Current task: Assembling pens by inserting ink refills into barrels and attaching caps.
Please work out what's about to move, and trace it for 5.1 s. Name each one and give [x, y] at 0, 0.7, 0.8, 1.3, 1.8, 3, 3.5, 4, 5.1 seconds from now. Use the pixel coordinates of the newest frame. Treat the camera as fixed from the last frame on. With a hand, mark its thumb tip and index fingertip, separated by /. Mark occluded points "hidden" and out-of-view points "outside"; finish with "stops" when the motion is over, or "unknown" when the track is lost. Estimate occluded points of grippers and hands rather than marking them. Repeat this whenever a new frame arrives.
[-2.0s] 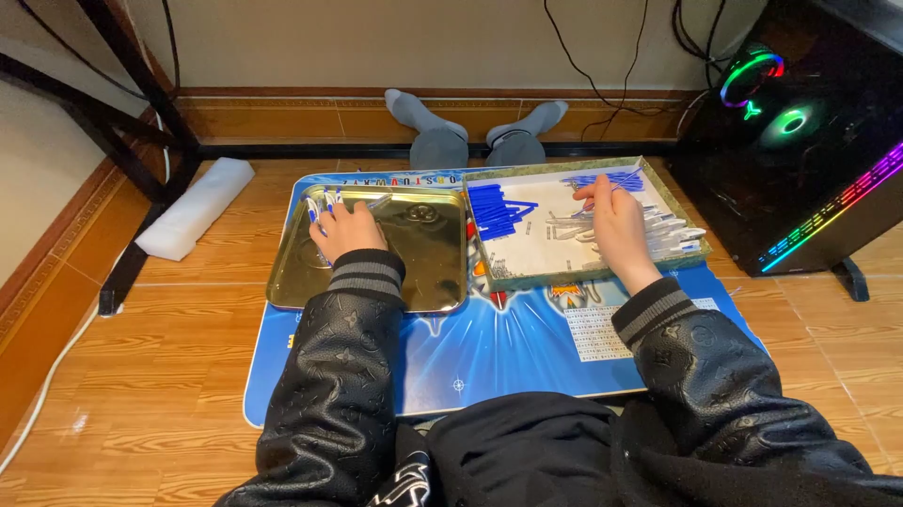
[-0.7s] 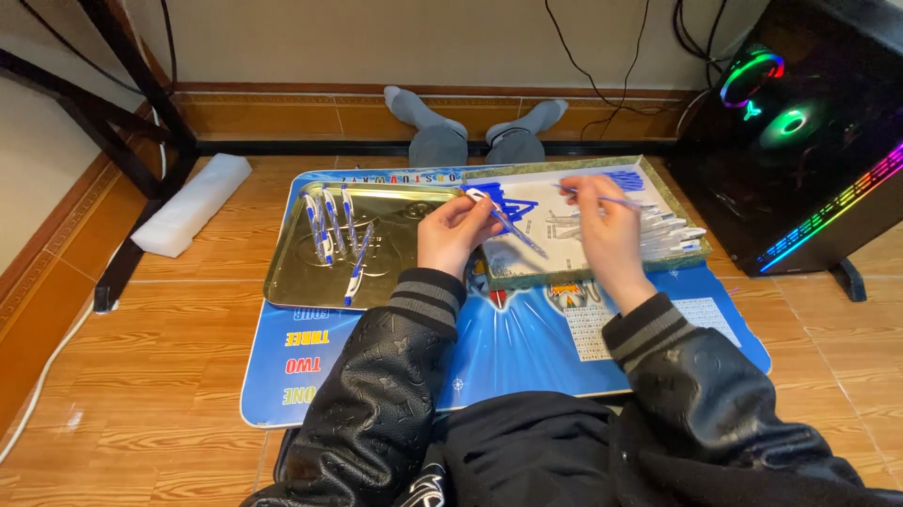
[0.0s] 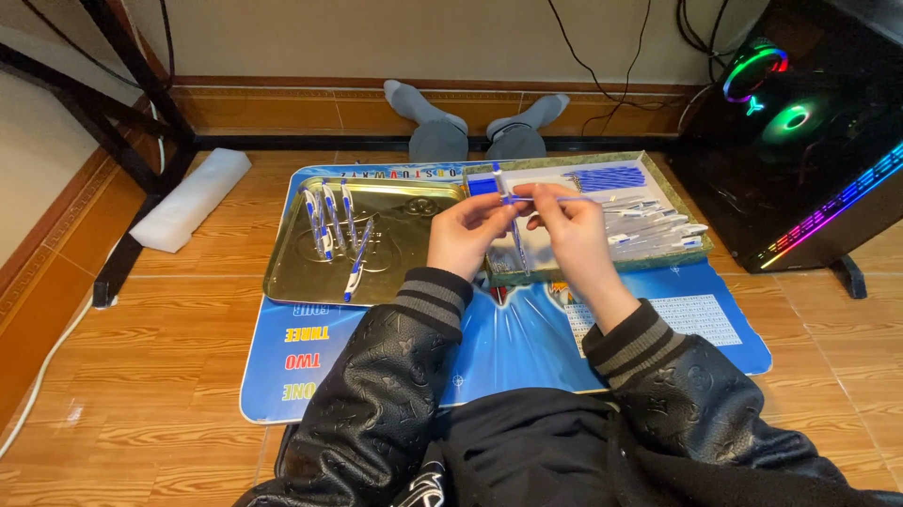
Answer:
thin blue ink refill: [550, 199] [575, 177] [586, 170] [562, 153] [504, 179] [606, 151] [714, 78] [644, 180] [639, 157]
clear pen with white clip: [511, 220] [512, 241] [512, 239] [503, 233] [509, 235] [531, 177] [631, 87] [634, 199] [601, 209]
thin blue ink refill: hidden hidden hidden hidden hidden hidden [546, 180] [533, 167] [552, 179]
small blue pen cap: [495, 168] [530, 191] [535, 188] [530, 175] hidden hidden hidden hidden hidden
left hand: [514, 210]/[502, 199] [528, 229]/[518, 216] [528, 229]/[519, 214] [509, 211]/[512, 215] [516, 215]/[519, 217] [475, 195]/[473, 191] [518, 223]/[524, 215] [507, 215]/[511, 208] [520, 224]/[517, 216]
right hand: [540, 187]/[515, 193] [535, 186]/[522, 187] [540, 181]/[528, 181] [527, 183]/[529, 170] [487, 212]/[491, 207] [553, 170]/[549, 155] [633, 88]/[626, 79] [629, 198]/[625, 179] [604, 163]/[587, 152]

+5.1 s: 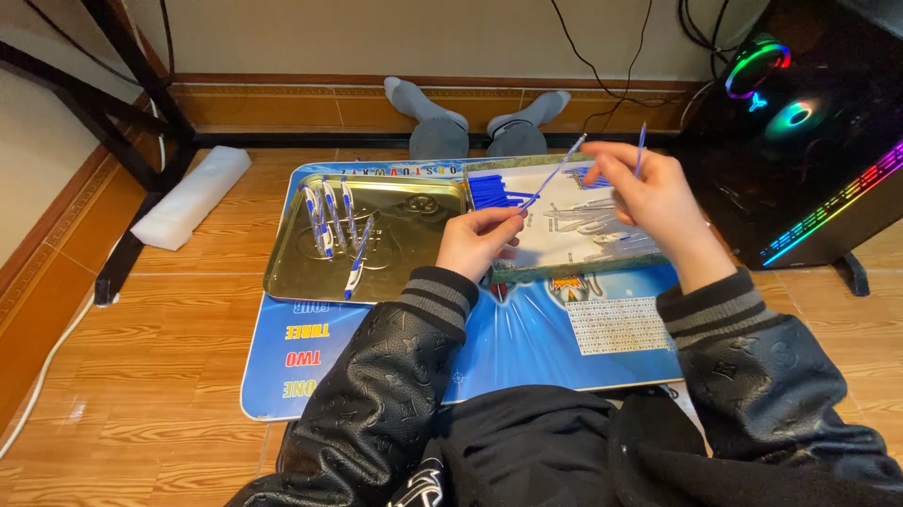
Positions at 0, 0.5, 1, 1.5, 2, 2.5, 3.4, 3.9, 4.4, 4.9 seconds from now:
thin blue ink refill: [641, 151] [638, 124] [502, 245] [503, 243] [518, 235] [572, 149] hidden hidden [688, 178] [677, 288]
thin blue ink refill: [553, 173] [536, 166] [481, 140] [481, 140] [484, 141] [536, 167] [601, 175] [601, 174] [633, 182] [633, 182]
left hand: [521, 219]/[517, 211] [513, 218]/[511, 210] [475, 194]/[473, 191] [476, 195]/[474, 191] [479, 195]/[477, 192] [513, 221]/[510, 210] [509, 223]/[514, 215] [508, 221]/[517, 214] outside outside/[785, 475]
right hand: [605, 156]/[588, 145] [587, 136]/[574, 135] [505, 267]/[500, 265] [504, 267]/[500, 268] [509, 248]/[505, 247] [532, 170]/[531, 184] [619, 177]/[619, 172] [609, 184]/[613, 183] [664, 184]/[656, 194] [643, 287]/[631, 314]

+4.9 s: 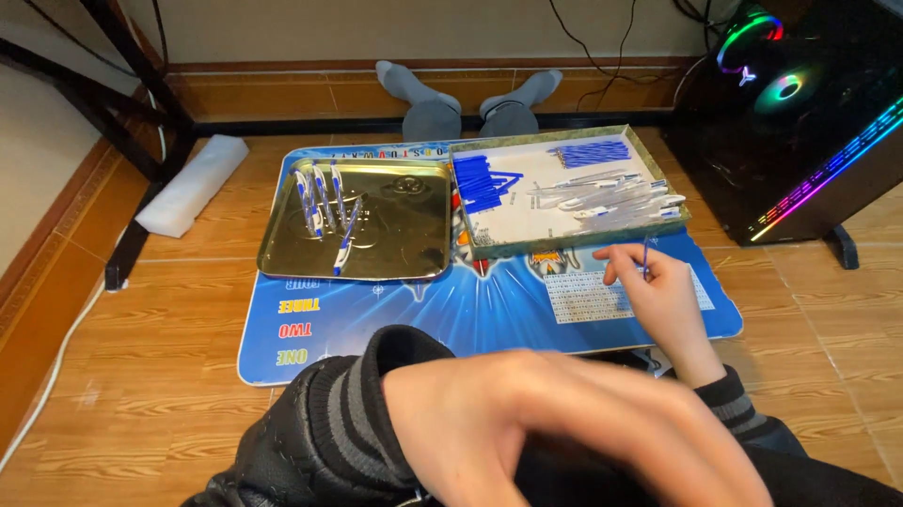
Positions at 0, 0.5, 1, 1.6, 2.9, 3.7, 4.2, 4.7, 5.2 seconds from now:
thin blue ink refill: [646, 256] [621, 270] [621, 271] [566, 247] [579, 212] [537, 130] [504, 135] [572, 236] [599, 200]
clear pen with white clip: [347, 237] [350, 240] [361, 239] [511, 222] [513, 267] [506, 266] [508, 267] [518, 245] [552, 201]
small blue pen cap: [337, 272] hidden hidden hidden [543, 215] [508, 169] [490, 173] hidden hidden
left hand: [560, 498]/[678, 382] [371, 251]/[343, 239] [356, 242]/[350, 226] [508, 201]/[514, 207] [537, 248]/[531, 241] [516, 228]/[528, 237] [516, 233]/[524, 238] [492, 226]/[489, 212] [521, 254]/[525, 245]
right hand: [614, 256]/[605, 284] [595, 268]/[582, 289] [599, 274]/[580, 275] [527, 224]/[513, 207] [537, 218]/[524, 213] [510, 164]/[508, 167] [486, 162]/[488, 163] [547, 245]/[534, 239] [549, 205]/[542, 200]

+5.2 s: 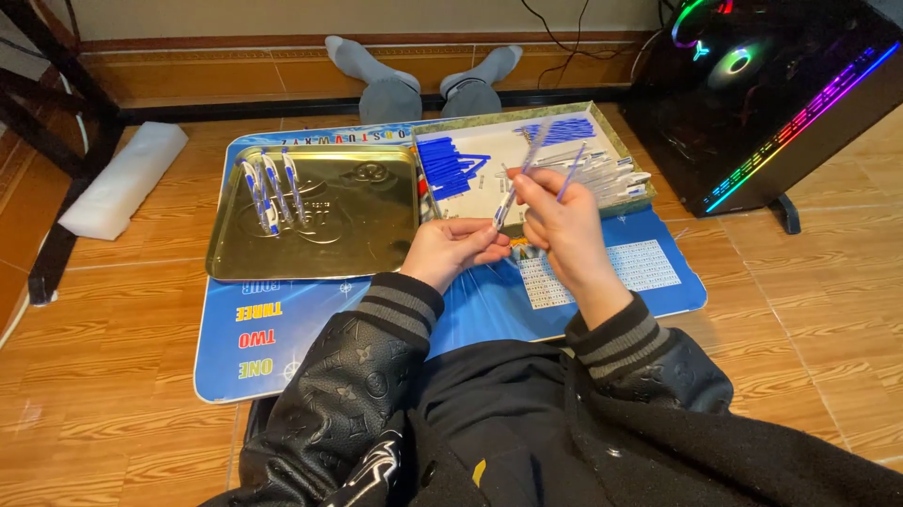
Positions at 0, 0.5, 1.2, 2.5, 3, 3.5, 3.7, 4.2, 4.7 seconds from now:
thin blue ink refill: [570, 173] [718, 40] [614, 149] [500, 139] [518, 105] [530, 101] [559, 70] [594, 85] [624, 98]
clear pen with white clip: [522, 175] [635, 47] [581, 164] [572, 160] hidden hidden hidden hidden hidden
thin blue ink refill: hidden [519, 184] [521, 177] [416, 130] [474, 155] [479, 161] [532, 92] [549, 131] hidden
left hand: [490, 231]/[494, 222] [495, 235]/[505, 230] [495, 232]/[497, 224] [433, 191]/[446, 182] [467, 209]/[471, 210] [470, 211]/[474, 210] [466, 208]/[468, 196] [467, 208]/[474, 207] [464, 209]/[472, 209]
right hand: [519, 178]/[511, 174] [660, 31]/[643, 20] [608, 169]/[606, 161] [476, 166]/[473, 174] [480, 132]/[485, 129] [487, 124]/[473, 118] [522, 88]/[517, 83] [553, 132]/[553, 122] [601, 100]/[566, 102]

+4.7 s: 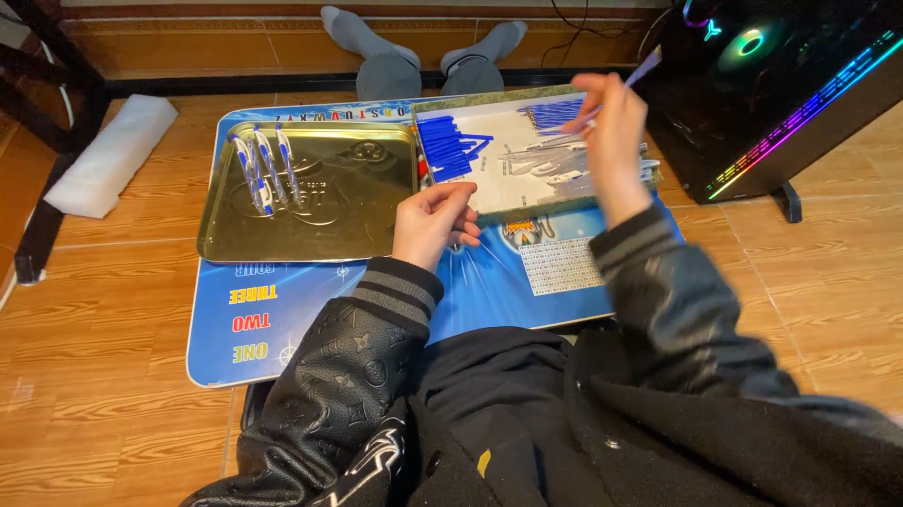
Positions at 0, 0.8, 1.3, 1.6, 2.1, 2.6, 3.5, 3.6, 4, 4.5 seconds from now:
thin blue ink refill: [636, 75] [556, 148] [555, 151] [555, 152] [553, 153] [534, 129] [508, 184] [506, 185] [517, 156] [545, 133]
clear pen with white clip: [269, 166] [269, 166] [259, 156] [271, 163] [371, 81] [488, 198] [458, 160] [457, 161] [471, 186] [471, 192]
small blue pen cap: hidden hidden hidden hidden [443, 57] hidden hidden hidden hidden [480, 152]
left hand: [466, 189]/[474, 189] [295, 162]/[263, 151] [285, 188]/[260, 172] [274, 192]/[265, 197] [347, 124]/[341, 114] [486, 193]/[489, 180] [450, 161]/[447, 153] [451, 159]/[445, 154] [469, 175]/[459, 164] [475, 179]/[468, 167]
right hand: [612, 77]/[574, 78] [545, 139]/[513, 158] [547, 140]/[514, 160] [548, 140]/[515, 160] [544, 140]/[512, 161] [524, 126]/[494, 153] [477, 159]/[459, 150] [473, 162]/[457, 154] [508, 139]/[476, 154] [531, 125]/[501, 118]

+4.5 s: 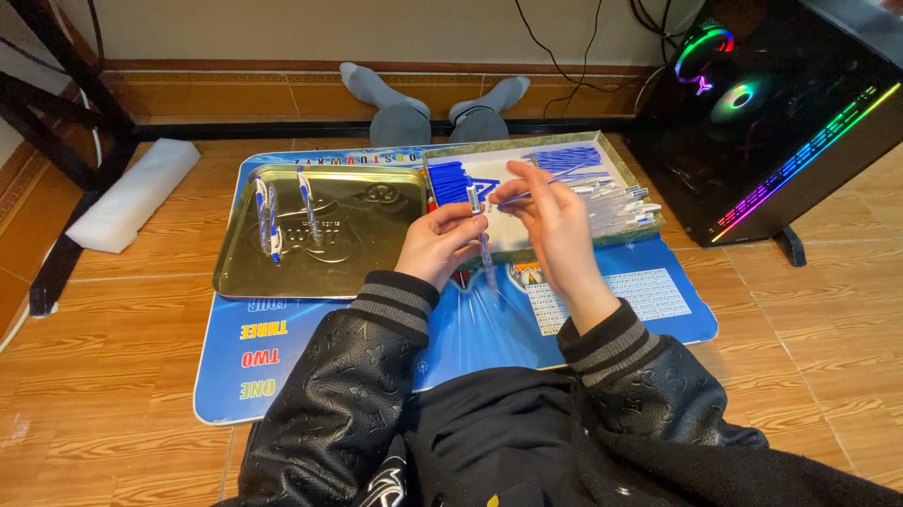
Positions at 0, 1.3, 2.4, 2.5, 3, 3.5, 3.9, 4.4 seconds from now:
thin blue ink refill: [550, 180] [476, 160] [516, 193] [514, 204] [576, 197] [558, 169] [665, 34] [601, 183]
clear pen with white clip: [483, 237] [501, 261] [487, 245] [488, 239] [521, 208] [530, 175] [605, 73] [582, 187]
small blue pen cap: [490, 197] [466, 175] hidden hidden hidden hidden hidden hidden
left hand: [485, 221]/[478, 209] [511, 251]/[519, 252] [486, 220]/[495, 212] [474, 212]/[479, 198] [459, 215]/[465, 205] [489, 236]/[494, 229] [501, 252]/[511, 245] [502, 247]/[506, 241]
right hand: [537, 173]/[509, 166] [466, 179]/[467, 175] [504, 204]/[492, 217] [504, 214]/[488, 224] [542, 213]/[541, 198] [527, 175]/[521, 169] [625, 55]/[607, 49] [595, 192]/[591, 179]

